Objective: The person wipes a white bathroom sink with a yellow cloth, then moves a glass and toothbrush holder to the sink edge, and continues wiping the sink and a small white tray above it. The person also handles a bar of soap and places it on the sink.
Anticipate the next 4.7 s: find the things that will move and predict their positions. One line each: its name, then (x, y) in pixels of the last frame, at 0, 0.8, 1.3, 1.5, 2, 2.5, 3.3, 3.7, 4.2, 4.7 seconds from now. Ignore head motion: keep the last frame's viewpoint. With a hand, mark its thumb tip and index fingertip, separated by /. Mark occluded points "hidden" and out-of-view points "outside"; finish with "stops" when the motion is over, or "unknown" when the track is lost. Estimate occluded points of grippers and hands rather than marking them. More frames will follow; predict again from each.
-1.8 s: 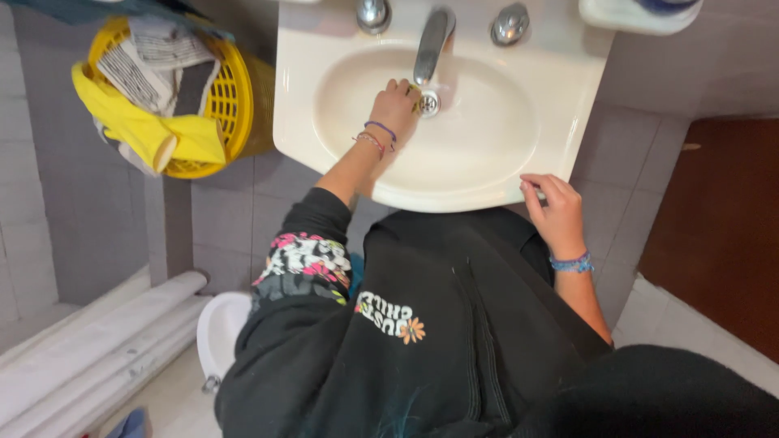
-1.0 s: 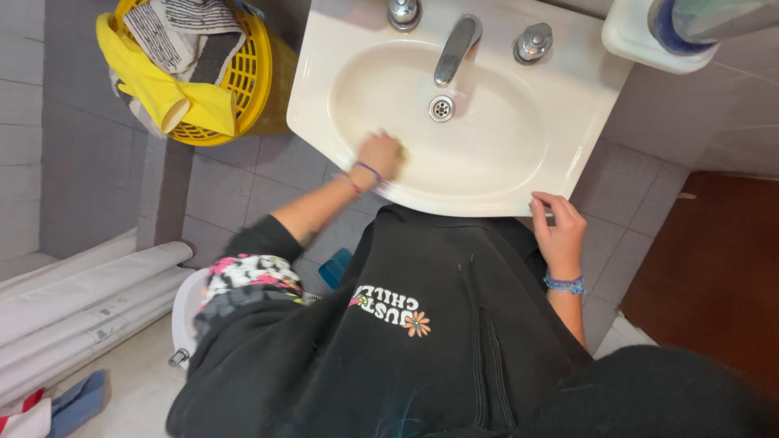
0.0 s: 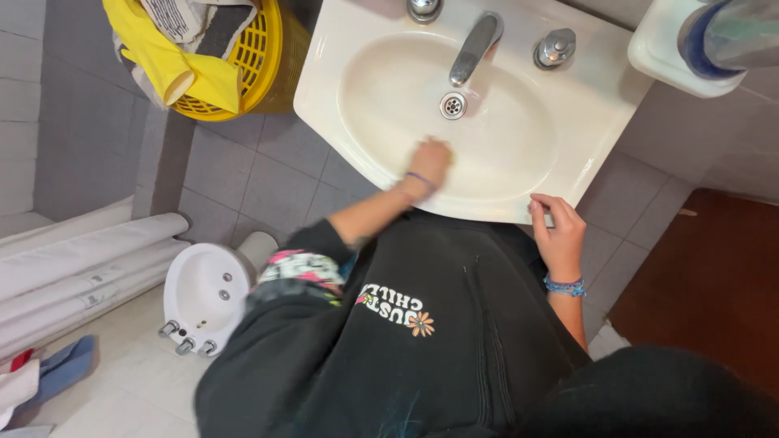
yellow cleaning cloth: (447, 155) (491, 134) (487, 93) (508, 153) (532, 149) (453, 139) (317, 128) (346, 125) (538, 224) (480, 257)
left hand: (444, 161)/(444, 156) (477, 127)/(477, 109) (482, 93)/(490, 81) (509, 145)/(519, 139) (521, 149)/(542, 142) (449, 137)/(456, 132) (322, 130)/(319, 125) (345, 131)/(344, 115) (540, 235)/(552, 220) (472, 250)/(485, 237)
right hand: (535, 200)/(536, 196) (531, 204)/(532, 200) (541, 212)/(543, 208) (533, 212)/(535, 208) (541, 218)/(542, 214) (559, 208)/(561, 204) (581, 207)/(583, 203) (579, 201)/(579, 198) (603, 239)/(604, 235) (579, 300)/(580, 295)

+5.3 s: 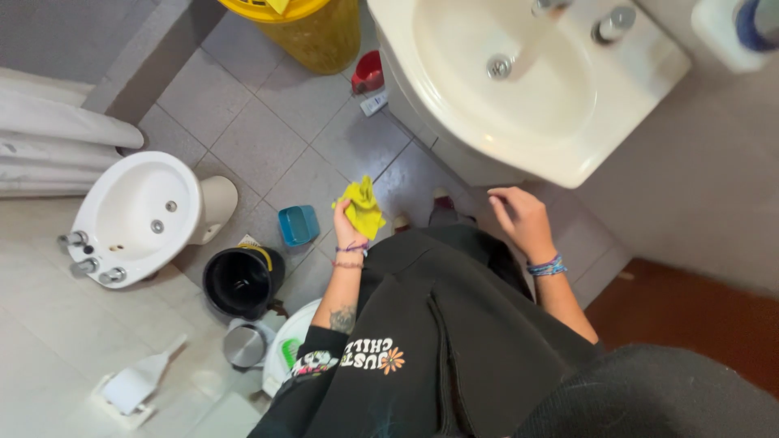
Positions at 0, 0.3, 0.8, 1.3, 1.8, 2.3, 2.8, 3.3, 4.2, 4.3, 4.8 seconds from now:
yellow cleaning cloth: (363, 208) (368, 211) (422, 18) (523, 134) (439, 39) (542, 118) (457, 110) (390, 91) (377, 232) (369, 243) (310, 289)
left hand: (347, 197)/(357, 185) (352, 200)/(359, 189) (450, 24)/(456, 1) (520, 129)/(516, 124) (454, 41)/(454, 33) (530, 119)/(550, 108) (446, 116)/(468, 110) (379, 88)/(386, 65) (383, 235)/(370, 220) (374, 247)/(361, 234) (310, 293)/(303, 284)
right hand: (494, 198)/(493, 193) (487, 132)/(484, 116) (492, 152)/(483, 143) (579, 139)/(575, 130) (571, 143)/(567, 134) (580, 142)/(577, 133) (668, 139)/(662, 126) (636, 155)/(632, 142) (398, 221)/(379, 213) (381, 245)/(358, 239) (314, 316)/(290, 308)

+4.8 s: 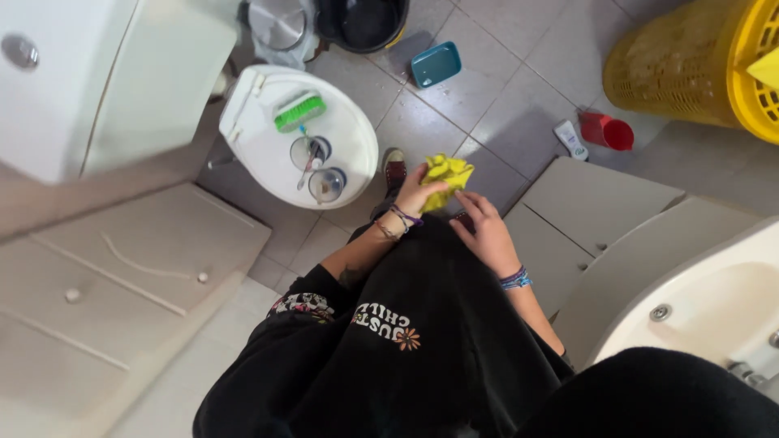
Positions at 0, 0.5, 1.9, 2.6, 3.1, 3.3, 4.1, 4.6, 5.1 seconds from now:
yellow cleaning cloth: (446, 178) (414, 146) hidden hidden hidden hidden hidden hidden outside
clear pump soap dispenser with blue base: (326, 185) (326, 185) (326, 185) (326, 185) (326, 185) (326, 185) (323, 189) (354, 204) (597, 240)
left hand: (448, 184)/(445, 163) (409, 131)/(415, 133) (430, 170)/(424, 174) (468, 221)/(443, 198) (469, 218)/(477, 166) (456, 206)/(450, 203) (329, 194)/(319, 191) (358, 209)/(354, 202) (633, 201)/(613, 188)
right hand: (453, 223)/(458, 193) (484, 214)/(495, 197) (474, 213)/(479, 205) (498, 238)/(501, 227) (528, 247)/(533, 237) (517, 247)/(522, 237) (411, 260)/(414, 250) (419, 263)/(425, 252) (538, 237)/(612, 200)

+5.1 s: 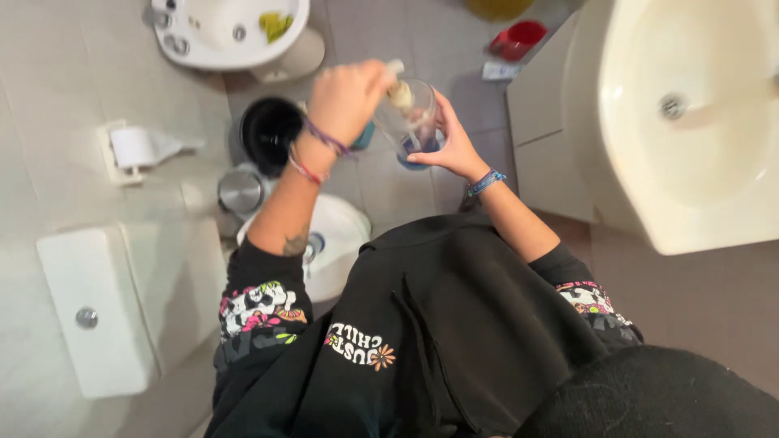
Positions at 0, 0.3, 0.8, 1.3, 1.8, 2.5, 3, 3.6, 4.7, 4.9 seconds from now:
clear pump soap dispenser with blue base: (410, 119) (525, 23) outside outside stops
clear toothbrush holder with toothbrushes and toothpaste: (313, 247) (313, 247) (313, 247) (313, 247) (313, 247) (313, 247) (305, 242) (326, 211) (774, 230) (766, 226)
left hand: (392, 76)/(380, 81) outside outside (484, 17)/(477, 4) (499, 63)/(490, 62) (322, 268)/(298, 282) (319, 250)/(281, 241) (317, 227)/(295, 205) (737, 218)/outside (772, 212)/outside
right hand: (409, 158)/(427, 87) (530, 58)/(520, 7) outside outside (545, 20)/(560, 1) (354, 217)/(357, 213) (377, 238)/(380, 238) (414, 215)/(416, 209) (733, 202)/outside (737, 204)/outside

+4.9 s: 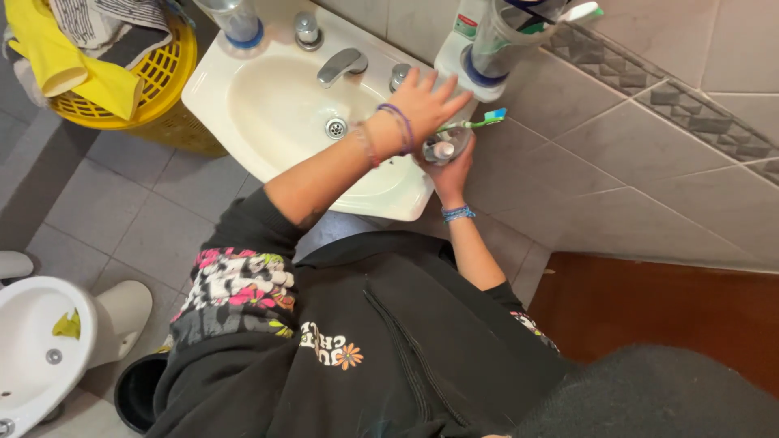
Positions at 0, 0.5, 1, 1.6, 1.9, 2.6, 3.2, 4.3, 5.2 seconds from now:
clear toothbrush holder with toothbrushes and toothpaste: (444, 144) (444, 102) (438, 98) stops
left hand: (413, 153)/(470, 90) (320, 171)/(308, 129) (322, 201)/(311, 178) (303, 239)/(294, 244) (291, 242)/(283, 245) (277, 234)/(268, 236) (274, 235)/(264, 235) (221, 257)/(213, 255) (149, 340)/(144, 337)
right hand: (414, 153)/(461, 125) (419, 109)/(466, 97) (394, 143)/(444, 121) (392, 124)/(384, 101) (398, 97)/(396, 87) (452, 186)/(470, 172) (509, 264)/(542, 258) (454, 185)/(470, 178) (175, 213)/(155, 175)

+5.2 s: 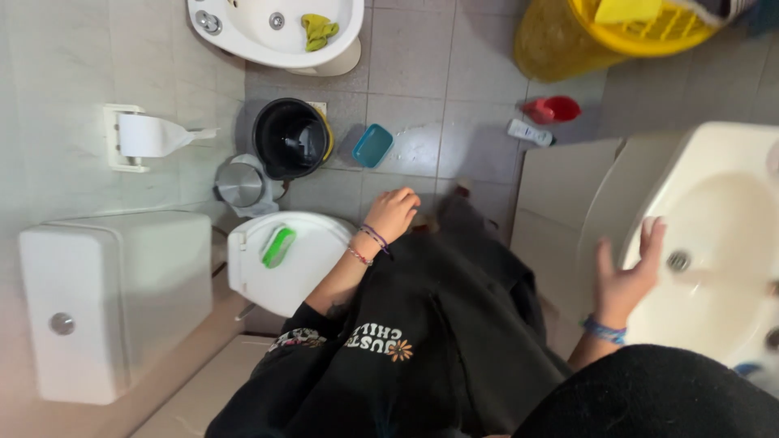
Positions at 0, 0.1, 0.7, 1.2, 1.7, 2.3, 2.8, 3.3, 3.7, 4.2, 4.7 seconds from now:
yellow cleaning cloth: (319, 30) (319, 30) (319, 30) (323, 28) outside (653, 156) (679, 111) (740, 64) (734, 53) outside outside
clear blue-based soap dish with bar of soap: hidden hidden hidden hidden hidden outside outside outside outside (767, 273) outside
left hand: (416, 213)/(417, 207) (410, 184)/(411, 177) (337, 46)/(331, 29) (327, 31)/(316, 23) (401, 25)/(397, 13) (667, 117)/(687, 137) (680, 59)/(703, 89) outside/(776, 30) outside/(774, 17) outside outside
right hand: (605, 240)/(658, 223) (578, 214)/(618, 187) (468, 72)/(473, 52) (469, 113)/(475, 98) (473, 100)/(499, 74) (654, 185)/(709, 159) outside outside outside (709, 254)/(746, 306) (778, 318)/(773, 318)

